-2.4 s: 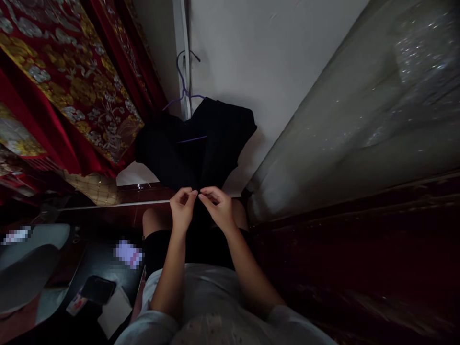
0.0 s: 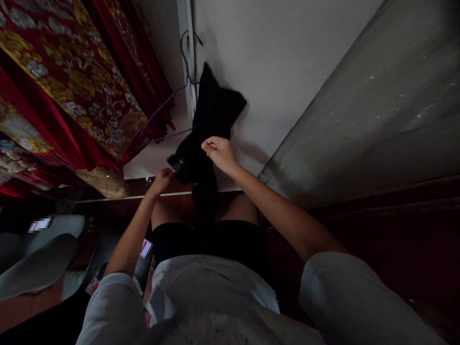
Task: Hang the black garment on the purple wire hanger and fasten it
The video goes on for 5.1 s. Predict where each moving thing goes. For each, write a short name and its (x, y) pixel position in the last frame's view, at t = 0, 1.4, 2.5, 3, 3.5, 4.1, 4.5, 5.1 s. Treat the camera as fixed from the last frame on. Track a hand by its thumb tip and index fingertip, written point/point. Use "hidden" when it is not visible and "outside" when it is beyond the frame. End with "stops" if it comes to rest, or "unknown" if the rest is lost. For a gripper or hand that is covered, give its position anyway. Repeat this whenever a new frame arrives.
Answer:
black zippered garment: (206, 142) (197, 172) (205, 157) (209, 139) (208, 150) (190, 176) (176, 190) (204, 143)
purple wire hanger: (189, 86) (189, 86) (188, 81) (183, 71) (185, 78) (148, 104) (185, 101) (209, 50)
left hand: (174, 157)/(175, 156) (165, 169)/(162, 178) (155, 110)/(161, 111) (148, 96)/(150, 103) (160, 105)/(160, 106) (173, 97)/(176, 102) (214, 108)/(215, 110) (172, 130)/(176, 120)
right hand: (202, 145)/(201, 149) (209, 131)/(214, 131) (239, 115)/(248, 100) (249, 73)/(250, 85) (259, 76)/(232, 98) (205, 140)/(204, 118) unknown

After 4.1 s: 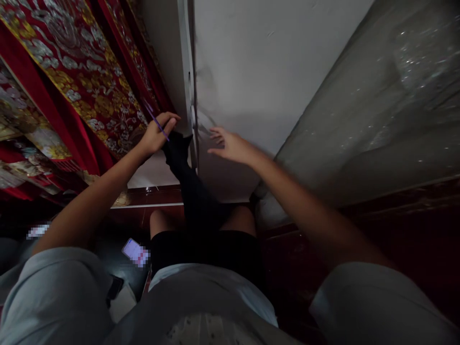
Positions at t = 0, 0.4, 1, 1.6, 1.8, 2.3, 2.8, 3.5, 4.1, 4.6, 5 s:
black zippered garment: (190, 184) (177, 195) (203, 155) (203, 165) (203, 158) (205, 155) (206, 155) (207, 156) (204, 161) stops
purple wire hanger: (157, 123) (189, 123) (208, 86) (198, 104) stops
left hand: (178, 117)/(180, 121) (211, 128)/(212, 129) (176, 143)/(179, 136) (197, 174)/(193, 180) (206, 184)/(198, 194) (213, 191)/(203, 184) (207, 193)/(209, 189) (203, 148)/(204, 149) (203, 125)/(201, 121) (198, 132)/(196, 136) (200, 134)/(198, 140)

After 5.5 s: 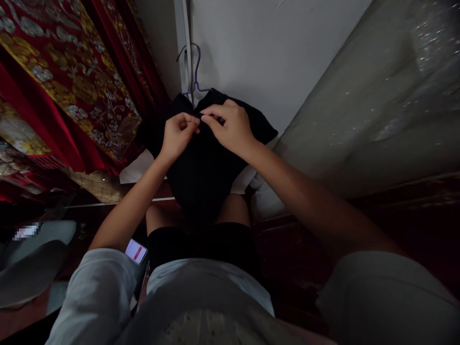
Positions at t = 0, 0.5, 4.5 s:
black zippered garment: (201, 153) (201, 157) (214, 219)
left hand: (202, 118)/(198, 125) (205, 122)/(202, 130) (198, 184)/(190, 199)
right hand: (200, 116)/(199, 117) (203, 117)/(200, 121) (206, 197)/(204, 198)

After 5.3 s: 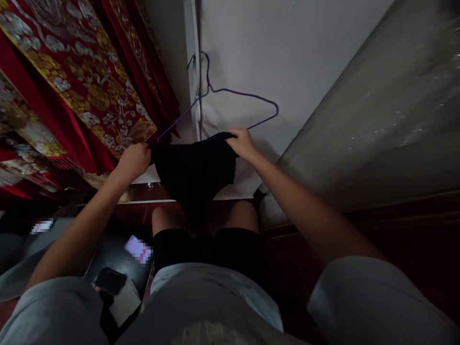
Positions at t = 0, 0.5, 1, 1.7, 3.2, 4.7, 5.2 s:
black zippered garment: (195, 174) (206, 174) (207, 179) (211, 179) (209, 155) (199, 166) (203, 144)
purple wire hanger: (211, 96) (211, 96) (213, 91) (212, 91) (206, 91) (169, 109) (185, 103)
left hand: (150, 152)/(151, 155) (157, 137)/(160, 137) (174, 127)/(186, 122) (178, 116)/(185, 115) (178, 97)/(171, 114) (136, 102)/(144, 102) (192, 164)/(194, 143)
right hand: (225, 139)/(226, 142) (237, 135)/(242, 140) (234, 140)/(233, 144) (231, 144)/(229, 147) (269, 103)/(253, 117) (243, 93)/(231, 113) unknown

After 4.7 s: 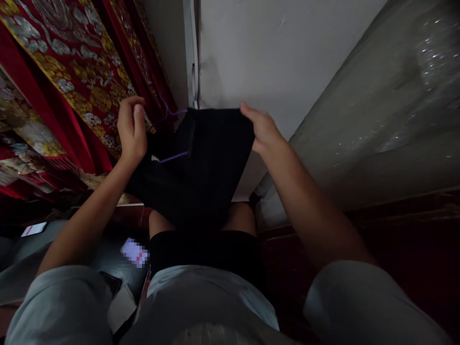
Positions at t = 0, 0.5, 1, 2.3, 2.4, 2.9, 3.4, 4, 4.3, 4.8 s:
black zippered garment: (198, 169) (202, 147) (206, 162) (207, 157) (207, 157) (207, 157) (206, 161) (210, 165) (210, 163) (209, 161)
purple wire hanger: (171, 113) (185, 109) (196, 105) stops
left hand: (139, 106)/(146, 106) (191, 166)/(193, 147) (202, 190)/(201, 193) (207, 200)/(208, 198) (207, 201)/(209, 198) (207, 198)/(208, 197) (214, 204)/(215, 207) (215, 134)/(216, 132) (216, 135)/(217, 138) (198, 120)/(199, 121)

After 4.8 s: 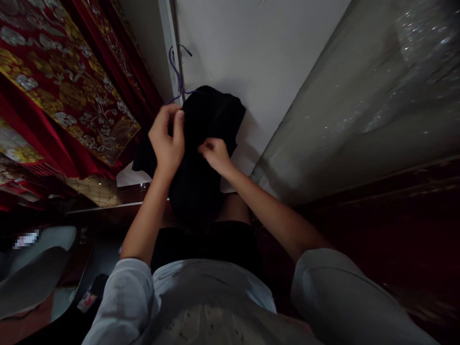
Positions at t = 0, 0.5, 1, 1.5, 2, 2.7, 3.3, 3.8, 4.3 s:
black zippered garment: (197, 155) (192, 153) (201, 195) (200, 176) (202, 170) (203, 172) (204, 160) (213, 148) (199, 155)
left hand: (180, 112)/(181, 113) (146, 160)/(151, 172) (195, 163)/(196, 164) (181, 194)/(180, 198) (148, 167)/(152, 166) (135, 167)/(144, 161) (146, 124)/(156, 123) (152, 99)/(146, 111) (153, 115)/(151, 121)
right hand: (199, 147)/(202, 152) (195, 164)/(199, 169) (187, 181)/(183, 173) (196, 137)/(189, 131) (222, 128)/(222, 129) (222, 131)/(226, 130) (248, 109)/(250, 97) unknown

